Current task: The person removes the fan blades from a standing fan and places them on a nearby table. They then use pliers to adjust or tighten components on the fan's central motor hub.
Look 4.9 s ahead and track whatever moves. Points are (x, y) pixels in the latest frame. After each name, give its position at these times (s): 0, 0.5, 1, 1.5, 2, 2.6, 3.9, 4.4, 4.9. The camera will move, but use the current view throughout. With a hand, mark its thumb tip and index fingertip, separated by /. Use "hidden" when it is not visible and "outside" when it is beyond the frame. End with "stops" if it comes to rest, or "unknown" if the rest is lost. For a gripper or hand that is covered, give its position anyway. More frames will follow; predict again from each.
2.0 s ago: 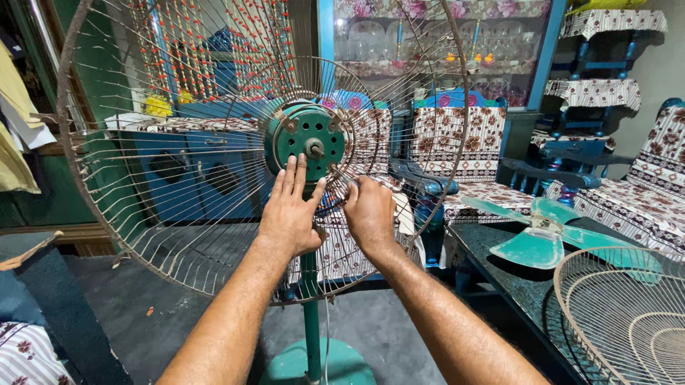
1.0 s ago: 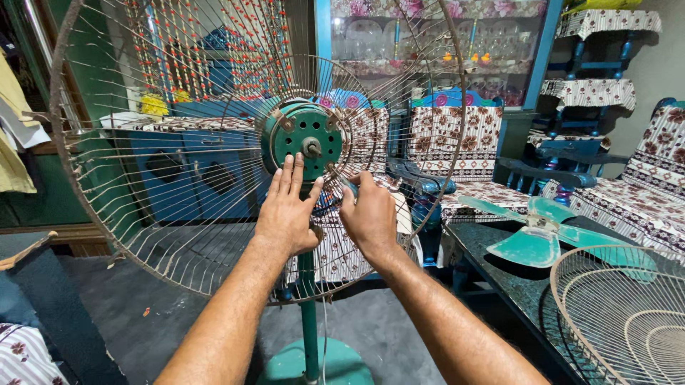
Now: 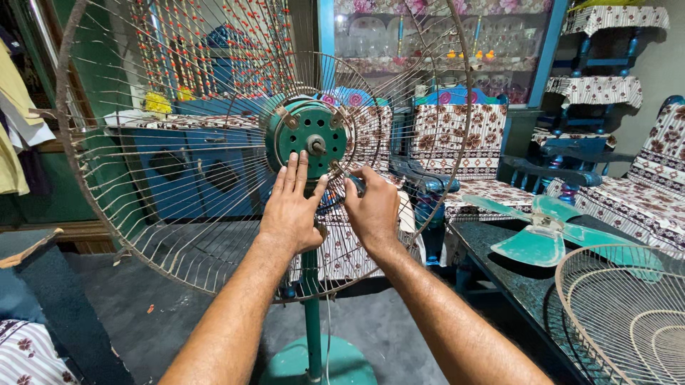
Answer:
right hand: (345, 177)/(352, 173) (350, 177)/(359, 185) (350, 179)/(361, 181) (342, 179)/(353, 178) (344, 177)/(349, 184) (351, 176)/(353, 181) (348, 201)/(350, 183) (349, 180)/(352, 190) (329, 167)/(338, 168)

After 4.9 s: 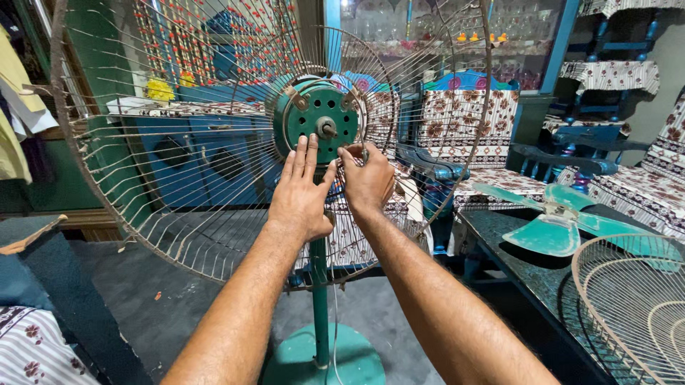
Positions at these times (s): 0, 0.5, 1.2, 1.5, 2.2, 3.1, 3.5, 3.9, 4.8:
left hand: (323, 216)/(334, 159) (326, 216)/(336, 158) (324, 217)/(337, 159) (332, 210)/(338, 156) (319, 163)/(329, 118) (325, 141)/(322, 120) (325, 140)/(323, 120) (326, 145)/(324, 121) (324, 145)/(323, 121)

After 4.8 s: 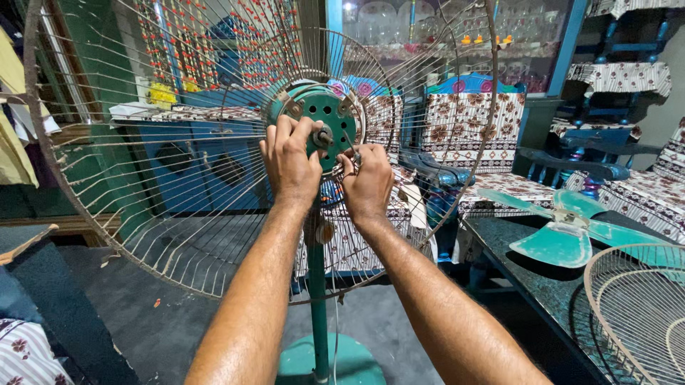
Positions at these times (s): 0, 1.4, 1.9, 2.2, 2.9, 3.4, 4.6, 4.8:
green-handled screwdriver: (354, 153) (353, 159) (342, 161) (350, 160) (342, 159) (350, 160) (344, 159) (354, 159)

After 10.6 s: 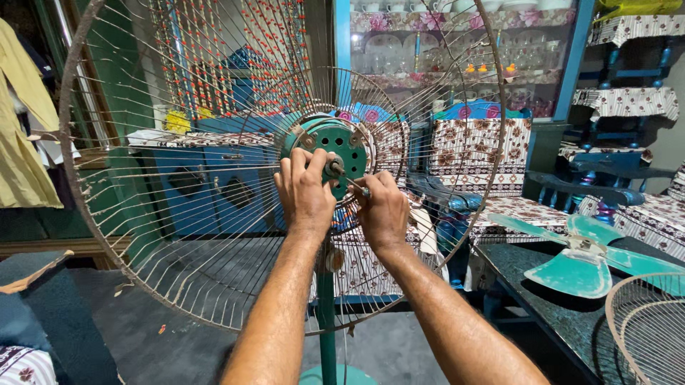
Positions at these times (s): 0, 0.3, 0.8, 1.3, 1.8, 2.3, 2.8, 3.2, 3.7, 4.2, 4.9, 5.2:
green-handled screwdriver: (361, 189) (357, 193) (372, 195) (372, 202) (371, 201) (371, 201) (366, 200) (369, 199) (368, 198) (377, 201) (365, 181) (363, 178)
left hand: (328, 182)/(329, 161) (329, 184)/(329, 160) (329, 183)/(327, 160) (333, 190)/(327, 155) (333, 191)/(326, 157) (330, 193)/(326, 159) (326, 196)/(326, 161) (320, 197)/(327, 162) (332, 199)/(331, 161) (325, 201)/(333, 156) (333, 202)/(332, 156) (320, 203)/(337, 150)
right hand: (354, 187)/(360, 187) (363, 186)/(359, 188) (371, 198)/(375, 197) (367, 202)/(366, 201) (366, 204)/(370, 200) (368, 205)/(368, 201) (366, 207)/(374, 205) (378, 202)/(378, 209) (373, 203)/(377, 208) (381, 204)/(385, 209) (350, 185)/(363, 187) (350, 180)/(358, 184)

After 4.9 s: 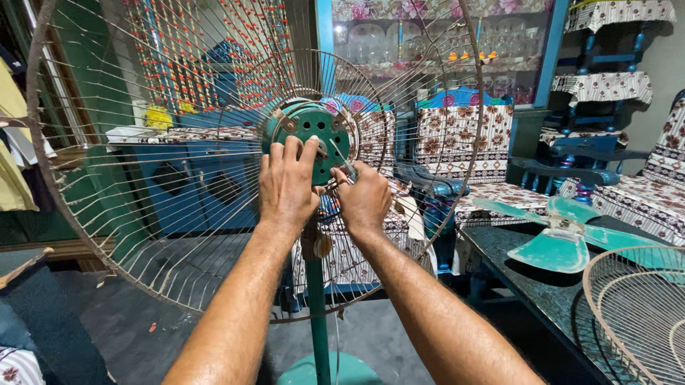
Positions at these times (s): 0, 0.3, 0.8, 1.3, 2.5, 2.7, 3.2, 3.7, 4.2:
green-handled screwdriver: (348, 167) (346, 164) (346, 165) (353, 166) (402, 188) (454, 167) outside hidden hidden
small metal screw: (334, 171) (335, 167) (334, 168) (339, 169) (376, 189) (417, 165) outside hidden hidden
left hand: (316, 188)/(313, 140) (302, 189)/(317, 134) (295, 180)/(315, 136) (294, 177)/(313, 134) (369, 213)/(360, 170) (412, 186)/(402, 129) outside unknown
right hand: (332, 171)/(346, 173) (333, 166)/(341, 170) (332, 170)/(345, 167) (337, 170)/(346, 170) (378, 189)/(382, 185) (421, 167)/(422, 165) outside unknown

